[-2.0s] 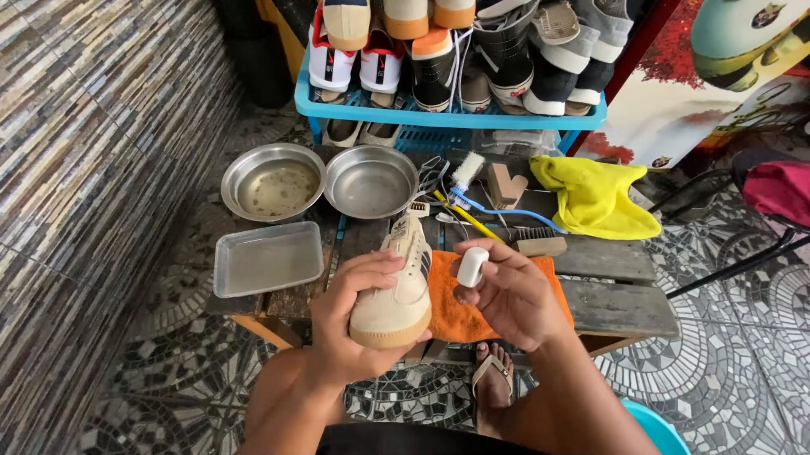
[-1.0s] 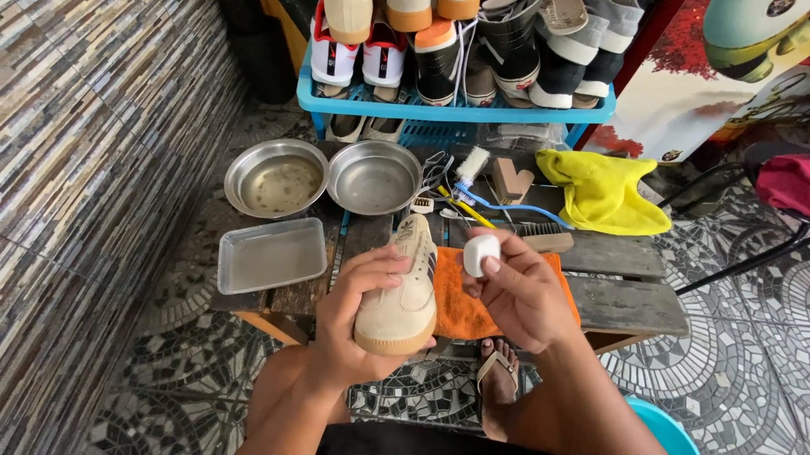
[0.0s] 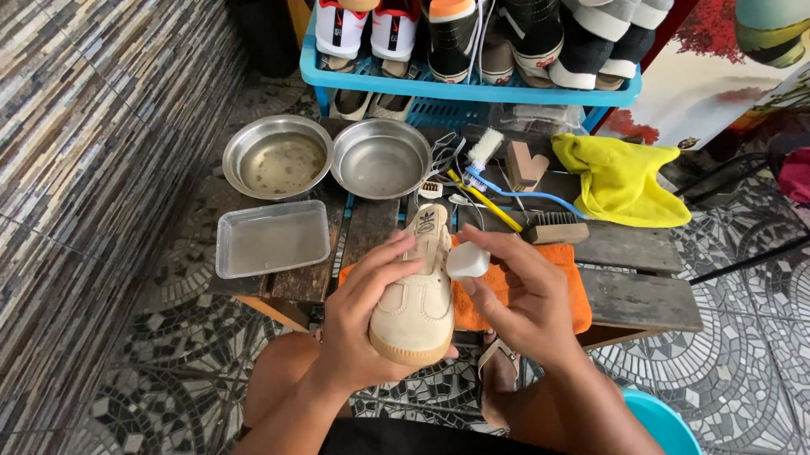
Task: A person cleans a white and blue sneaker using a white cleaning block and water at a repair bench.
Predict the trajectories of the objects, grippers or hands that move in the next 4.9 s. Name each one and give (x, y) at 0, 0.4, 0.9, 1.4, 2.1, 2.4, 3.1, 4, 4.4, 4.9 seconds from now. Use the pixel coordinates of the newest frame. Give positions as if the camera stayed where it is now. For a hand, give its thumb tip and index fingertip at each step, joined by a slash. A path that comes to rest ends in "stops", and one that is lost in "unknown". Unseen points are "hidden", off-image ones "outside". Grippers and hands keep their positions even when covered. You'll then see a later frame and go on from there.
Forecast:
cream sneaker with navy stripes: (415, 296) (415, 297) (415, 297) (411, 297) (407, 298) (404, 298) (406, 298) (403, 302) (399, 299) (398, 296)
white cleaning block: (467, 260) (473, 250) (455, 251) (458, 235) (448, 255) (441, 265) (453, 253) (439, 280) (438, 281) (436, 288)
left hand: (457, 356)/(421, 263) (459, 381)/(420, 273) (459, 371)/(420, 274) (454, 370)/(418, 270) (449, 369)/(415, 272) (447, 369)/(415, 271) (446, 368)/(412, 273) (447, 370)/(413, 271) (440, 370)/(406, 270) (441, 360)/(406, 265)
right hand: (468, 279)/(469, 233) (470, 265)/(474, 220) (452, 269)/(452, 238) (456, 243)/(458, 214) (449, 264)/(446, 234) (441, 280)/(441, 253) (450, 261)/(451, 232) (435, 295)/(437, 259) (435, 291)/(441, 268) (424, 303)/(437, 278)

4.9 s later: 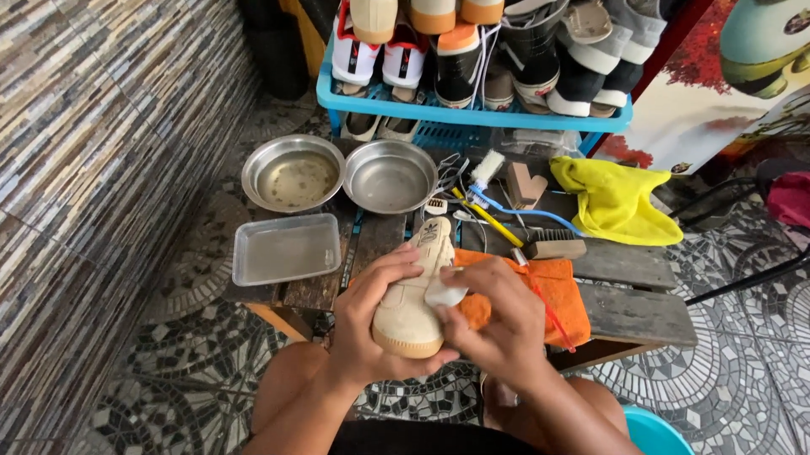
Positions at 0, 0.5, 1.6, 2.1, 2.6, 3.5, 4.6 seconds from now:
white cleaning block: (445, 291) (450, 288) (458, 268) (451, 279) (445, 282) (444, 266) (458, 245)
right hand: (434, 305)/(446, 282) (441, 299)/(456, 282) (455, 275)/(458, 251) (450, 288)/(450, 261) (444, 292)/(442, 263) (446, 273)/(445, 247) (453, 253)/(456, 230)

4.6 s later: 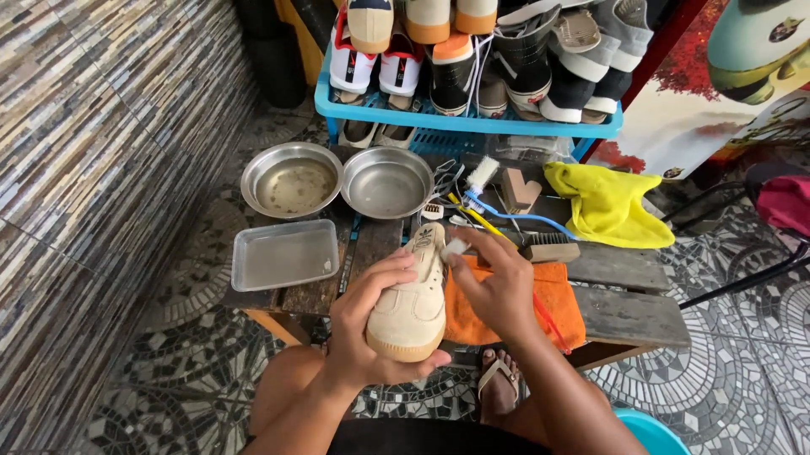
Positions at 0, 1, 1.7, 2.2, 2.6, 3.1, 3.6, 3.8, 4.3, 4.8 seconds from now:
white cleaning block: (454, 249) (439, 280) (450, 259) (451, 265) (450, 261) (453, 260) (454, 265) (440, 288) (444, 278) (460, 265)
left hand: (445, 361)/(415, 275) (448, 363)/(419, 277) (449, 361)/(417, 276) (446, 361)/(416, 277) (443, 357)/(411, 272) (440, 352)/(408, 268) (440, 352)/(408, 271) (442, 355)/(412, 271) (445, 361)/(413, 275) (449, 393)/(421, 283)
right hand: (449, 256)/(452, 233) (441, 289)/(440, 259) (451, 266)/(450, 242) (450, 272)/(452, 248) (450, 269)/(452, 246) (448, 268)/(456, 252) (451, 274)/(457, 258) (431, 306)/(443, 285) (446, 286)/(443, 263) (461, 271)/(459, 258)

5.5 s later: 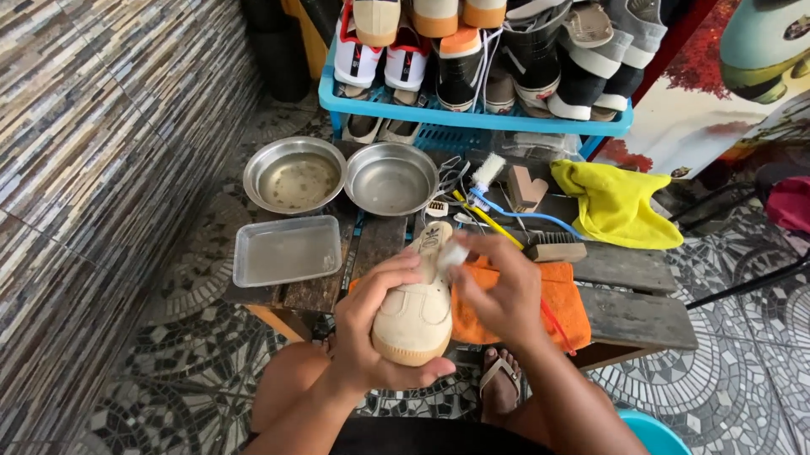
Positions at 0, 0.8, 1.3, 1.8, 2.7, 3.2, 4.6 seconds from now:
white cleaning block: (452, 254) (449, 264) (455, 245) (454, 249) (445, 268) (432, 287) (452, 266)
right hand: (454, 266)/(461, 245) (452, 276)/(459, 251) (456, 253)/(460, 232) (454, 256)/(456, 232) (452, 275)/(449, 251) (436, 300)/(430, 272) (454, 275)/(461, 257)

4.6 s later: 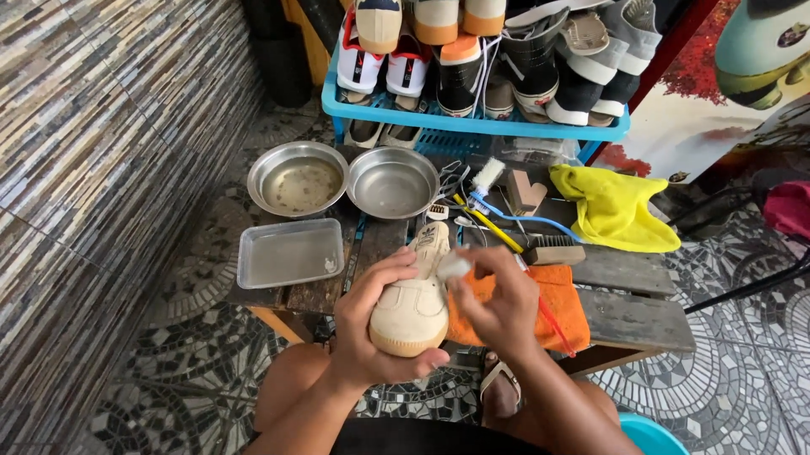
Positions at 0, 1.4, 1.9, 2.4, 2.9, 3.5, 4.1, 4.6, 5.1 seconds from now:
white cleaning block: (453, 267) (460, 257) (443, 265) (445, 259) (450, 245) (451, 242) (446, 268) (436, 273) (443, 264)
left hand: (442, 364)/(415, 273) (440, 364)/(417, 273) (446, 365)/(421, 277) (441, 362)/(418, 272) (440, 359)/(415, 270) (429, 352)/(408, 268) (430, 351)/(409, 269) (428, 353)/(407, 267) (438, 359)/(415, 273)
right hand: (455, 276)/(462, 258) (462, 266)/(464, 248) (445, 273)/(443, 250) (451, 266)/(449, 246) (455, 251)/(453, 233) (451, 248)/(456, 230) (446, 274)/(451, 257) (436, 282)/(441, 258) (443, 270)/(445, 246)

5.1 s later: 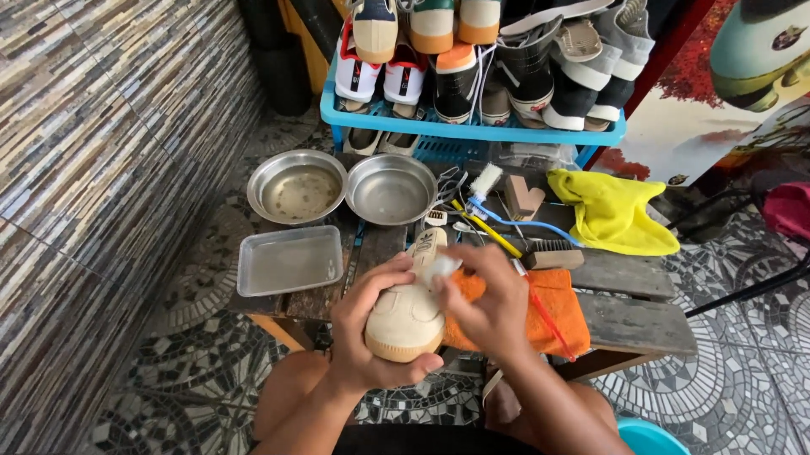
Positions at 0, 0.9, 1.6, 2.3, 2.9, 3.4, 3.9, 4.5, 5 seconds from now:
white cleaning block: (440, 269) (436, 304) (463, 247) (455, 243) (455, 237) (458, 240) (452, 249) stops
left hand: (435, 364)/(412, 278) (430, 364)/(408, 277) (433, 360)/(412, 276) (436, 362)/(413, 276) (430, 363)/(412, 278) (422, 358)/(405, 274) (430, 357)/(408, 275) (420, 353)/(402, 274) (418, 350)/(400, 272)
right hand: (441, 275)/(443, 251) (432, 313)/(437, 291) (459, 253)/(456, 246) (451, 250)/(455, 241) (453, 242)/(460, 236) (458, 242)/(460, 246) (452, 253)/(451, 247) (452, 246)/(450, 243) (449, 246)/(449, 246)

